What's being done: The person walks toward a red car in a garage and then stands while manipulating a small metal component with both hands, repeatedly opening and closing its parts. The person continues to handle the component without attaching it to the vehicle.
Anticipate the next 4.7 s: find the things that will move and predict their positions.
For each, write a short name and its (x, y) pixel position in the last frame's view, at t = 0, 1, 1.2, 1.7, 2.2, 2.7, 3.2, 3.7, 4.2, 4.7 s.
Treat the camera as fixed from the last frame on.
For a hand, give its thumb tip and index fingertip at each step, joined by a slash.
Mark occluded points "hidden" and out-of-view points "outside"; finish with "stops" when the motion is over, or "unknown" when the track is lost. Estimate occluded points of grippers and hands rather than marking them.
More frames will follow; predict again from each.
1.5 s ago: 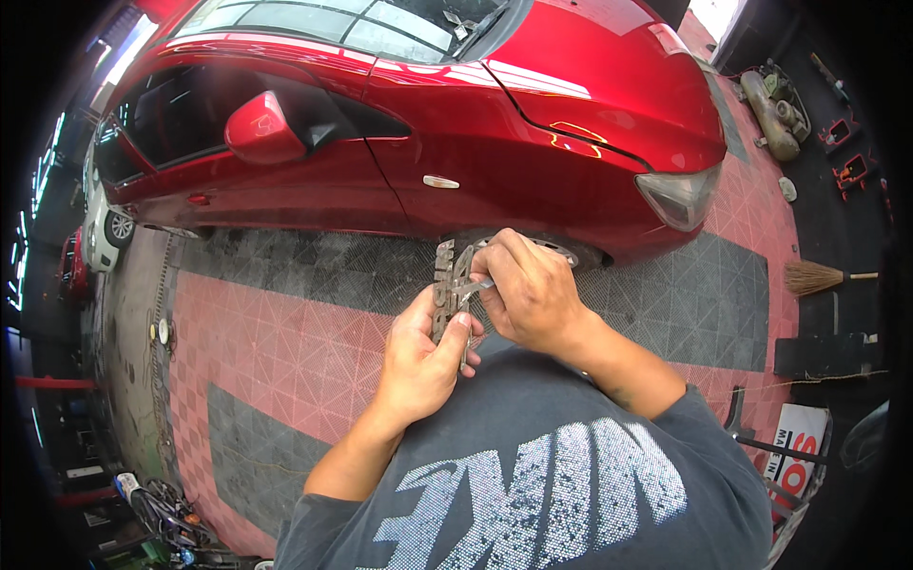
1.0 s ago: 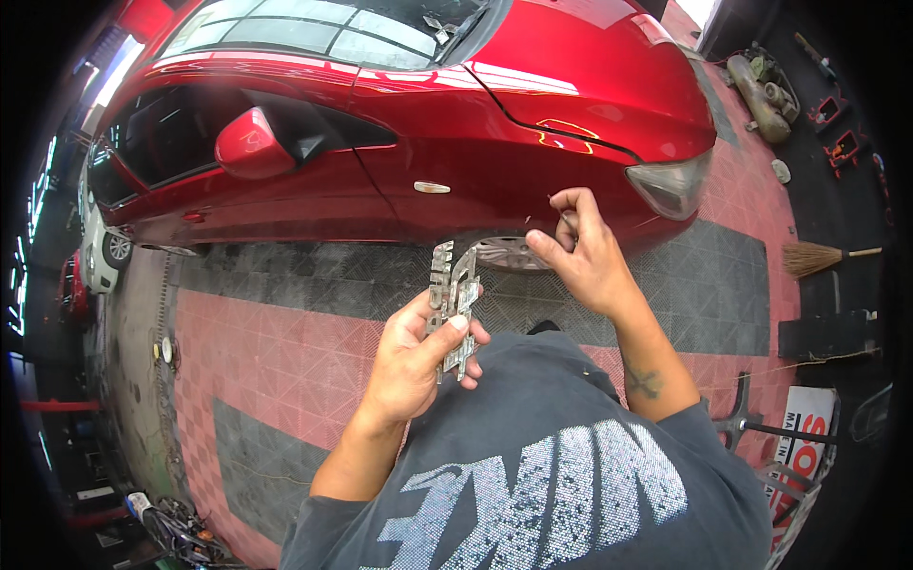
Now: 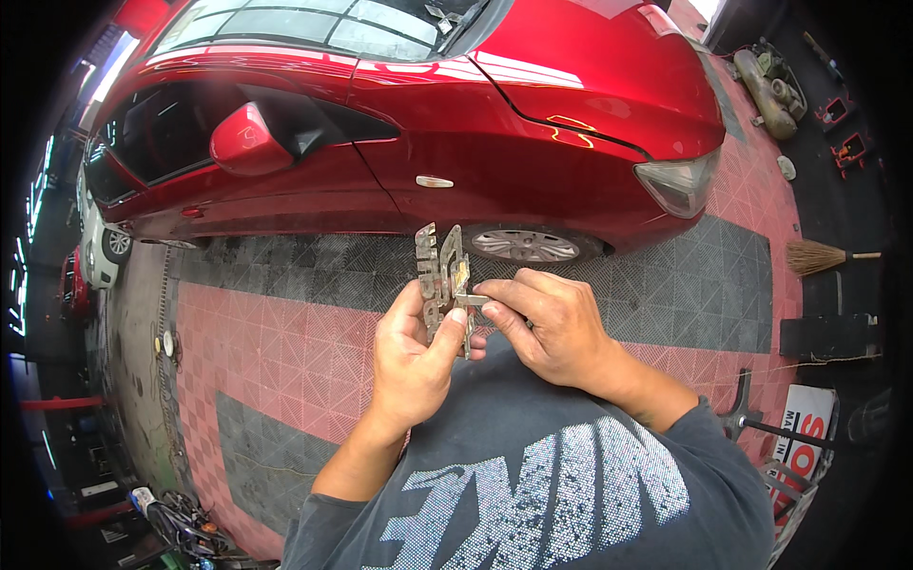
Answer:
small metal scraper blade: (474, 301) (486, 252) (511, 235) (478, 283) (475, 293) (474, 283) (469, 290) (466, 278) stops
left hand: (460, 308)/(462, 286) (458, 308)/(458, 294) (459, 309)/(458, 291) (462, 319)/(461, 292) (470, 324)/(471, 302) (468, 321)/(470, 301) (464, 319)/(465, 297) (460, 310)/(463, 291) stops
right hand: (489, 310)/(487, 292) (501, 261)/(506, 253) (524, 244)/(520, 246) (489, 290)/(498, 278) (492, 298)/(501, 285) (489, 288)/(500, 280) (484, 296)/(496, 290) (478, 283)/(490, 275) stops

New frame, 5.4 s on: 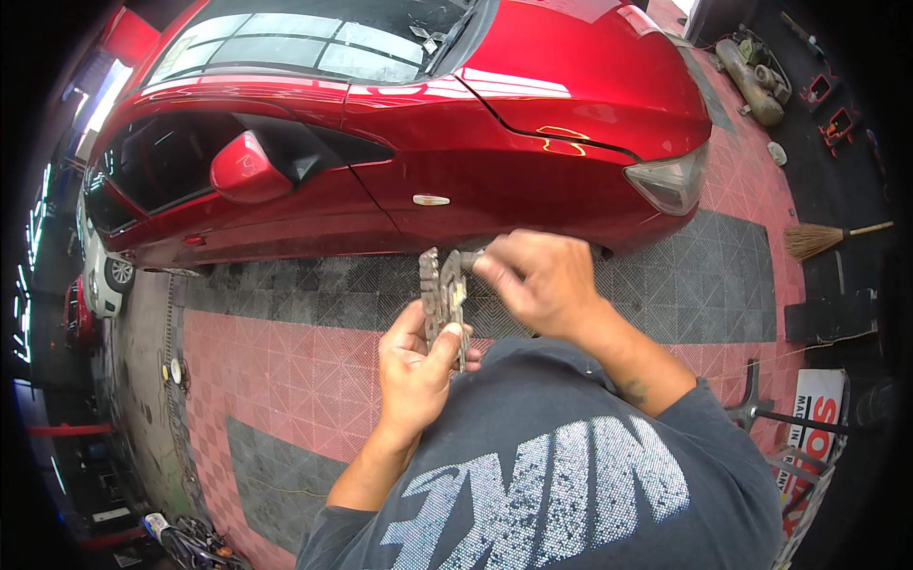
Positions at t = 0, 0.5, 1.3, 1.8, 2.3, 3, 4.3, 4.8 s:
chrome car letter emblems: (444, 301) (448, 308) (490, 323) (528, 276) (524, 302) (528, 295) (502, 295) (538, 251)
small metal scraper blade: (468, 261) (506, 293) hidden hidden hidden hidden hidden hidden
left hand: (456, 324)/(457, 305) (468, 322)/(454, 300) (475, 317)/(458, 309) (473, 285)/(469, 283) (474, 300)/(470, 285) (475, 299)/(471, 284) (457, 285)/(449, 278) (365, 277)/(380, 282)
right hand: (482, 262)/(493, 258) (469, 319)/(466, 304) (496, 314)/(493, 307) (504, 293)/(499, 285) (497, 306)/(492, 284) (503, 303)/(495, 279) (481, 301)/(474, 273) (531, 251)/(513, 240)

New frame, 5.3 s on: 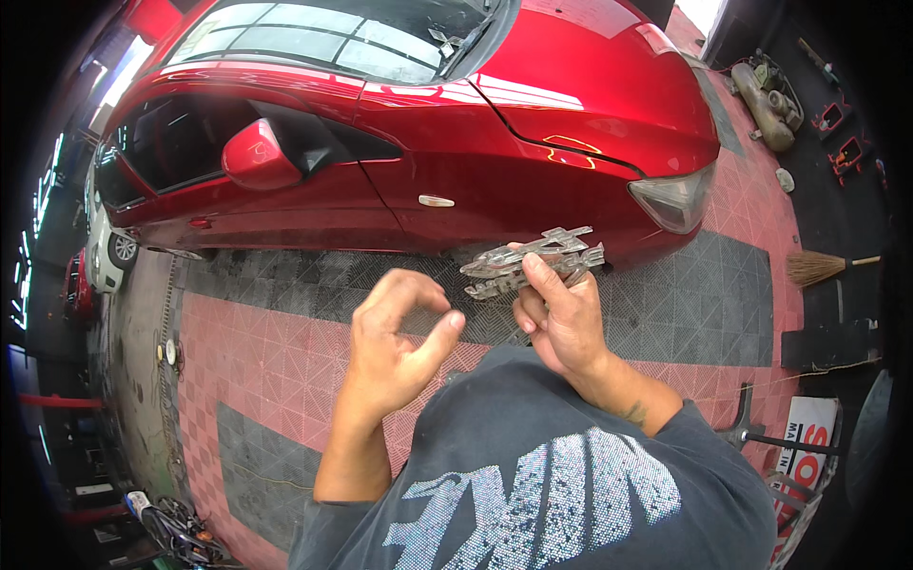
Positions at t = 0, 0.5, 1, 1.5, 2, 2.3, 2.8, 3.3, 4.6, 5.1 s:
chrome car letter emblems: (532, 262) (528, 292) (516, 302) (531, 275) (528, 272) (528, 295) (537, 275) (526, 274) (524, 307) (530, 283)
small metal scraper blade: hidden hidden hidden hidden hidden hidden (585, 287) (569, 293) hidden (564, 295)
left hand: (453, 312)/(438, 310) (474, 291)/(467, 280) (463, 303)/(461, 297) (357, 288)/(369, 302) (461, 295)/(453, 277) (467, 300)/(463, 288) (429, 292)/(422, 301) (474, 291)/(471, 267) (471, 320)/(486, 306) (472, 313)/(486, 291)
right hand: (530, 258)/(508, 249) (500, 297)/(497, 276) (492, 310)/(488, 297) (526, 272)/(509, 269) (515, 275)/(500, 271) (499, 297)/(495, 285) (519, 284)/(511, 279) (505, 287)/(497, 270) (489, 312)/(487, 299) (504, 288)/(498, 280)

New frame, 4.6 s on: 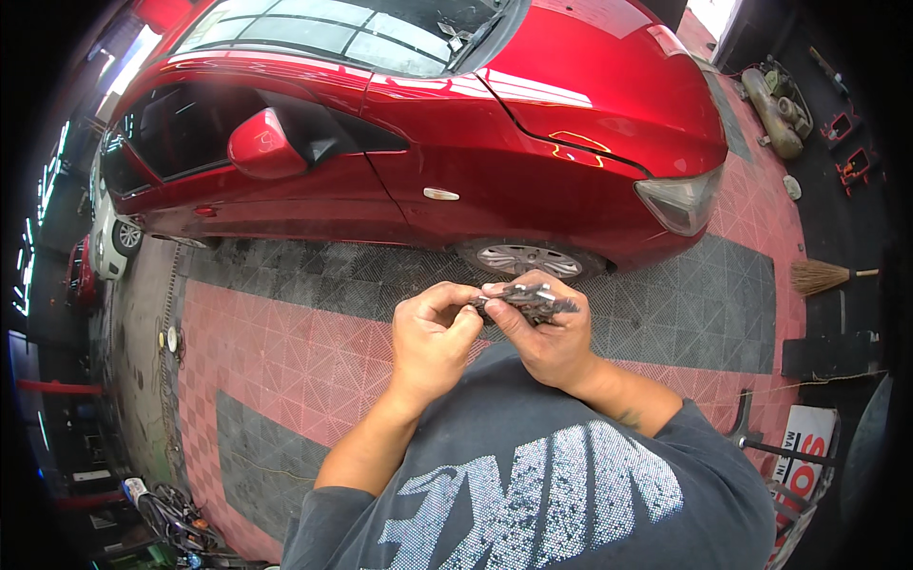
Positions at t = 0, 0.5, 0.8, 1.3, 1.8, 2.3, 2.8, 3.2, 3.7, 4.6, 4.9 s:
chrome car letter emblems: (524, 301) (530, 277) (520, 294) (518, 265) (513, 271) (516, 280) (525, 264) (517, 301) (531, 269) (545, 266) (536, 265)
small metal scraper blade: hidden (564, 291) (557, 285) (546, 275) (553, 276) (560, 277) (568, 277) (570, 280) (574, 283) (576, 289) (576, 273)
left hand: (470, 312)/(486, 299) (471, 306)/(487, 284) (467, 298)/(480, 289) (463, 293)/(470, 272) (463, 285)/(471, 270) (463, 289)/(475, 276) (470, 301)/(482, 275) (466, 297)/(475, 284) (471, 295)/(473, 271) (477, 280)/(473, 278) (462, 298)/(465, 306)
right hand: (487, 305)/(486, 291) (504, 281)/(498, 273) (486, 296)/(487, 282) (489, 266)/(484, 264) (481, 270)/(480, 263) (482, 282)/(483, 270) (501, 271)/(497, 264) (481, 303)/(485, 286) (505, 274)/(504, 267) (514, 267)/(507, 258) (515, 256)/(507, 254)

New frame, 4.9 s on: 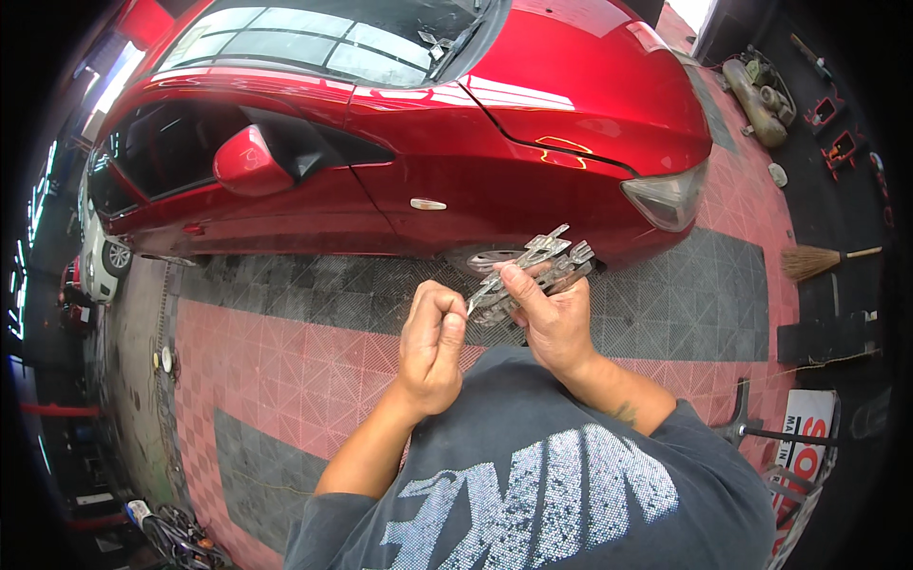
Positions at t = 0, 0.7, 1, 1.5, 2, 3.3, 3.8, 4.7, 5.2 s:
chrome car letter emblems: (529, 274) (531, 279) (534, 287) (529, 291) (513, 313) (539, 297) (557, 252) (538, 277) (501, 278)
small metal scraper blade: (569, 279) (566, 299) (568, 305) hidden hidden hidden hidden (569, 298) (536, 268)
left hand: (458, 312)/(461, 318) (477, 297)/(463, 297) (468, 299)/(454, 313) (468, 293)/(460, 311) (450, 305)/(449, 315) (472, 307)/(469, 322) (393, 308)/(397, 326) (474, 297)/(476, 294) (462, 303)/(470, 292)
right hand: (508, 266)/(499, 265) (497, 283)/(498, 267) (500, 294)/(498, 280) (487, 296)/(489, 277) (476, 314)/(476, 292) (503, 298)/(501, 281) (551, 235)/(533, 237) (502, 285)/(501, 274) (485, 296)/(483, 272)

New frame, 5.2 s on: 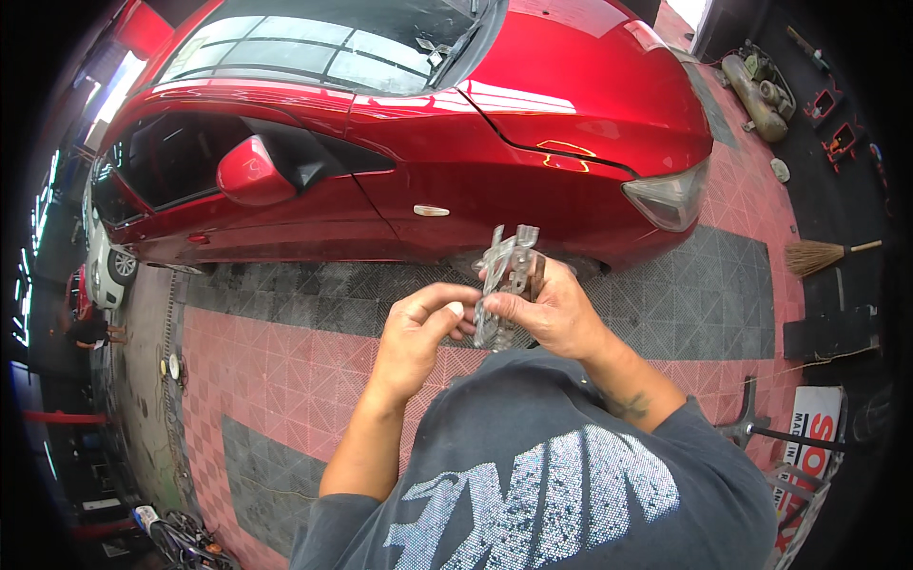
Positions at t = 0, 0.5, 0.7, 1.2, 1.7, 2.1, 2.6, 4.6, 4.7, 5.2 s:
chrome car letter emblems: (504, 284) (459, 292) (451, 291) (445, 324) (441, 326) (443, 327) (443, 328) (445, 314) stops
small metal scraper blade: (538, 274) (547, 270) (550, 269) (510, 245) (474, 296) (468, 304) (472, 285) hidden hidden (475, 308)
left hand: (465, 310)/(473, 298) (458, 309)/(462, 299) (453, 310)/(454, 288) (455, 316)/(463, 282) (454, 322)/(460, 293) (457, 326)/(460, 297) (454, 328)/(462, 302) (437, 304)/(454, 291) (446, 316)/(450, 291) (458, 327)/(456, 296)
right hand: (487, 302)/(485, 278) (486, 304)/(480, 277) (497, 290)/(491, 287) (503, 285)/(503, 239) (487, 308)/(491, 293) (485, 315)/(486, 296) (485, 297)/(490, 283) (488, 288)/(483, 282) (490, 298)/(486, 289) (484, 321)/(481, 304)

